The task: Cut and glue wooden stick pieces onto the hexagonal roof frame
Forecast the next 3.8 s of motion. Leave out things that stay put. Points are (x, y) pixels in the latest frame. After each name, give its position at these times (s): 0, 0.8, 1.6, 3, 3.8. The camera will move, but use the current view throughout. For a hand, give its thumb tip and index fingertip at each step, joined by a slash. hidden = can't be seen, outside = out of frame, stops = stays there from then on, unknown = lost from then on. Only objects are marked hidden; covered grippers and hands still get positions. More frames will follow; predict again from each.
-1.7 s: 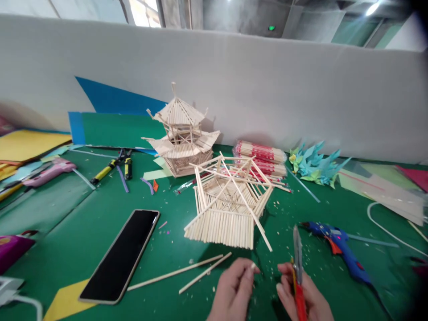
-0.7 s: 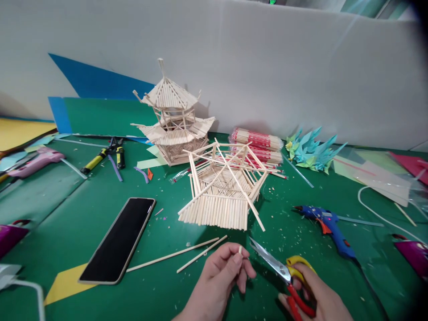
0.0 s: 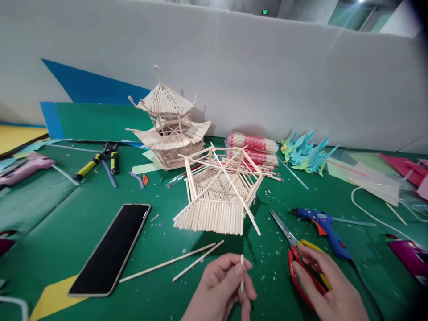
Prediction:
short wooden stick piece: (242, 272) (250, 266) (247, 233) (244, 223) (245, 222)
left hand: (244, 262)/(251, 271) (254, 263)/(256, 276) (253, 246)/(254, 266) (249, 232)/(248, 252) (250, 233)/(249, 243)
right hand: (300, 266)/(299, 251) (274, 263)/(268, 258) (248, 237)/(248, 251) (242, 225)/(247, 240) (244, 224)/(247, 238)

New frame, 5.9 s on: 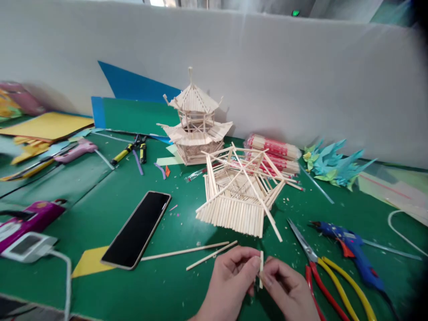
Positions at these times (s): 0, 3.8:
left hand: (264, 260)/(264, 266) (241, 237)/(250, 238)

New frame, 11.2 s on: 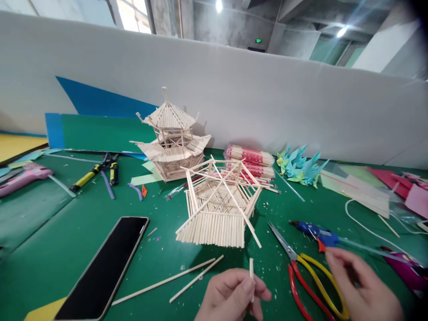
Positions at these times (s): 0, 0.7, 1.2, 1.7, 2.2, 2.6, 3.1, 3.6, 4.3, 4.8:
short wooden stick piece: hidden (250, 259) (248, 241) (247, 235) stops

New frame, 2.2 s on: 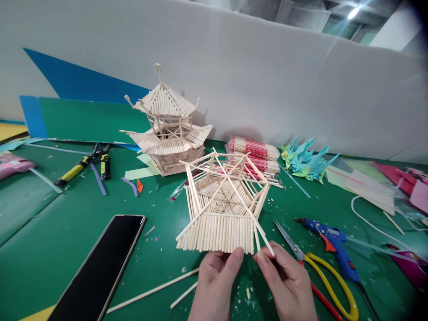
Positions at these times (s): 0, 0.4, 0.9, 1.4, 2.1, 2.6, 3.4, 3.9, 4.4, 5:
left hand: (248, 249)/(242, 260) (247, 247)/(241, 261) (247, 247)/(242, 260) (251, 252)/(248, 249) (258, 253)/(255, 255) (263, 253)/(258, 251) (263, 257)/(258, 255) unknown
right hand: (259, 256)/(259, 268) (257, 254)/(261, 270) (255, 254)/(260, 268) (258, 256)/(256, 262) (254, 255)/(256, 265) (266, 255)/(262, 260) (271, 264)/(266, 262) (300, 230)/(293, 246) (261, 214)/(245, 210) (254, 212)/(243, 215)

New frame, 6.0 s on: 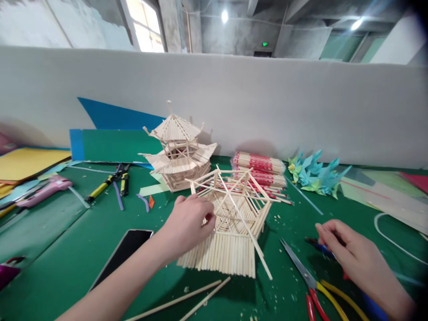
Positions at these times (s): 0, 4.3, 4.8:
scissors with red and yellow handles: (312, 284) hidden (258, 242)
left hand: (211, 215)/(207, 227) (192, 240)/(201, 235) (194, 241)/(201, 236)

